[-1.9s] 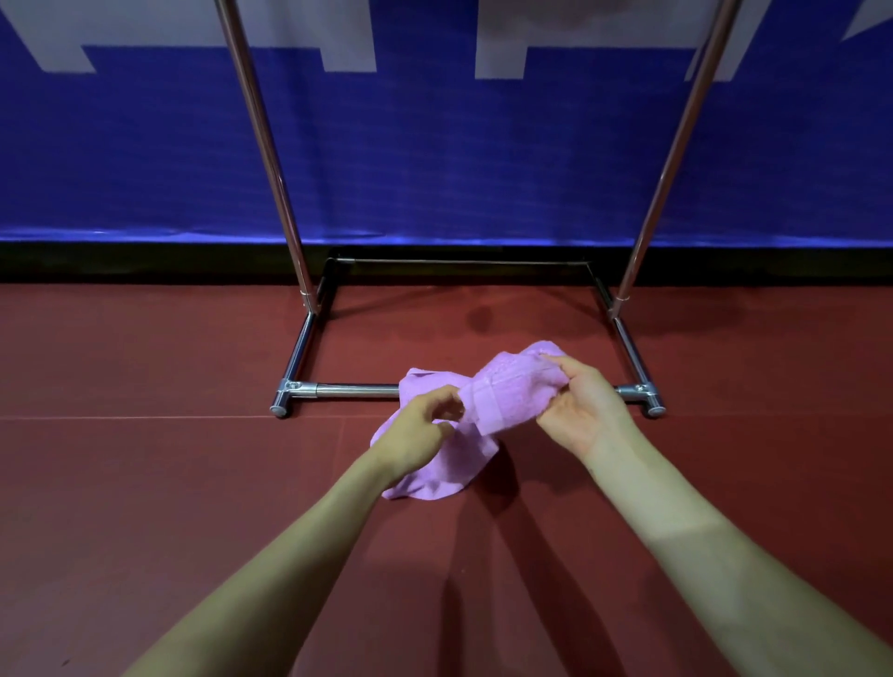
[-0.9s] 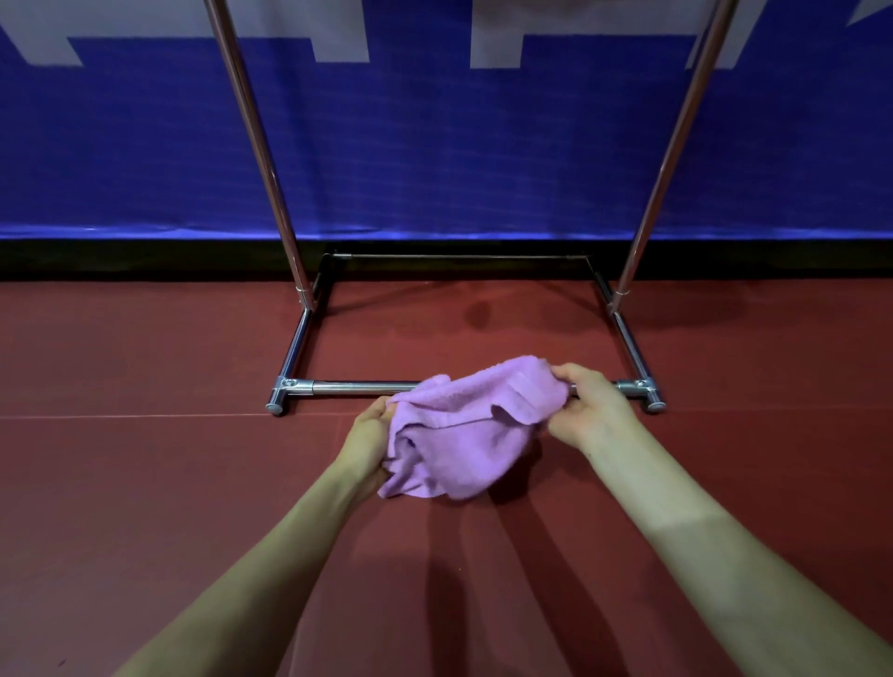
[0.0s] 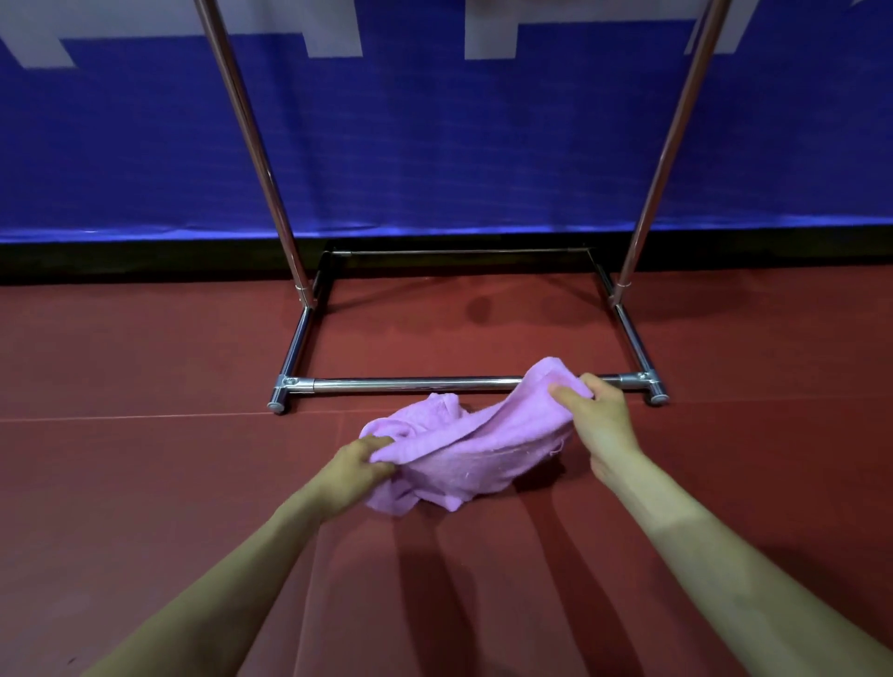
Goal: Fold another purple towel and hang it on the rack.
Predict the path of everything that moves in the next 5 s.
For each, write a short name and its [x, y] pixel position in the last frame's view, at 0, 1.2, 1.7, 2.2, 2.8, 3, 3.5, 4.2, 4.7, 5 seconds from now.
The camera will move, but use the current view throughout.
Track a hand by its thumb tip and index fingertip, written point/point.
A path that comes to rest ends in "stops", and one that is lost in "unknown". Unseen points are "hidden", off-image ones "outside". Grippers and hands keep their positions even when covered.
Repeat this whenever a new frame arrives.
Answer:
purple towel: [472, 447] [455, 154] hidden hidden hidden hidden hidden hidden hidden hidden
left hand: [397, 463]/[400, 474] [433, 6]/[450, 20] unknown
right hand: [553, 392]/[587, 398] [522, 37]/outside unknown

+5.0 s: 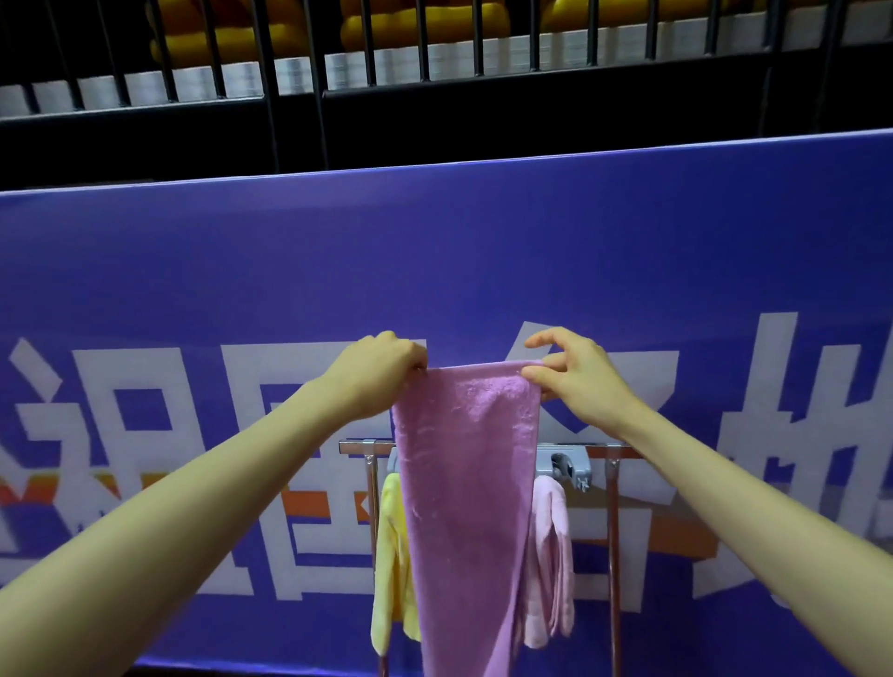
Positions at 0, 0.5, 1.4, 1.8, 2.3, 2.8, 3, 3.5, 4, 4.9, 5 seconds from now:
purple towel: [467, 523] [467, 542] [484, 550] [495, 561] [500, 568] [469, 568] [464, 570] [465, 577] [477, 574] [489, 553] [486, 546]
left hand: [414, 361]/[416, 368] [412, 382]/[419, 387] [424, 411]/[412, 416] [425, 443]/[475, 446] [466, 451]/[460, 454] [467, 413]/[452, 419] [466, 409]/[446, 418] [465, 416]/[442, 424] [451, 418]/[449, 409] [471, 409]/[459, 391] [474, 434]/[473, 418]
right hand: [526, 369]/[523, 354] [520, 389]/[518, 390] [523, 380]/[515, 383] [520, 392]/[511, 394] [520, 401]/[513, 402] [499, 423]/[492, 422] [498, 423]/[497, 418] [484, 433]/[484, 437] [506, 426]/[508, 420] [493, 369]/[487, 374] [489, 351]/[485, 356]

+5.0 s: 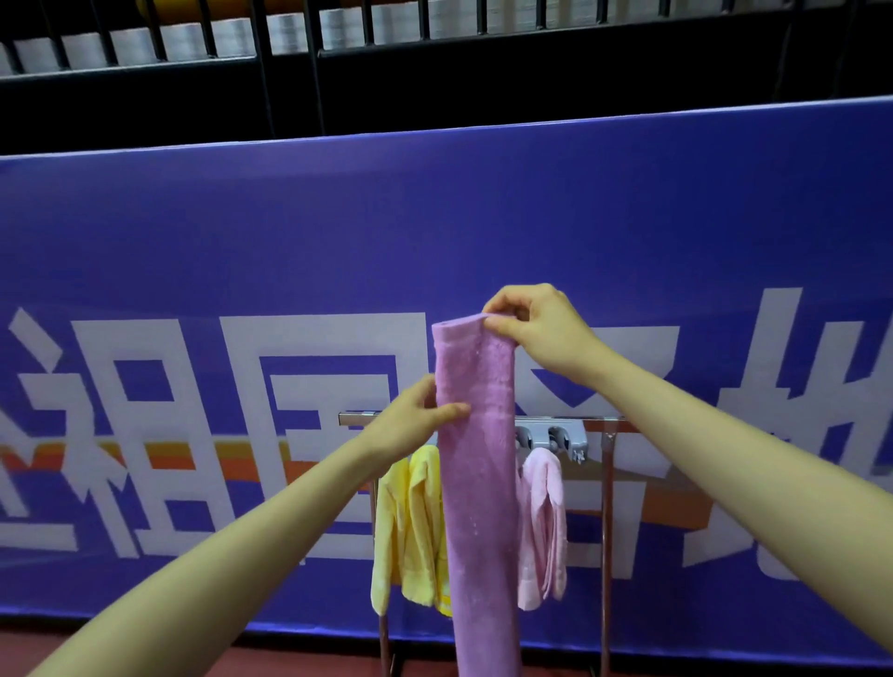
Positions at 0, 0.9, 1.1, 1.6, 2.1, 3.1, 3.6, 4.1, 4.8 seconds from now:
purple towel: [480, 510] [411, 417] [415, 398] [438, 444] [441, 399] [525, 422] [630, 466] [636, 476] [593, 470]
left hand: [470, 402]/[470, 387] [427, 386]/[429, 397] [435, 368]/[420, 375] [442, 372]/[425, 380] [402, 375]/[398, 397] [529, 365]/[528, 378] [599, 418]/[598, 433] [609, 447]/[601, 456] [572, 442]/[562, 450]
right hand: [487, 320]/[482, 324] [555, 398]/[555, 400] [507, 402]/[505, 399] [457, 384]/[455, 383] [536, 352]/[555, 353] [559, 387]/[545, 397] [621, 425]/[630, 436] [635, 443]/[634, 449] [594, 449]/[595, 450]

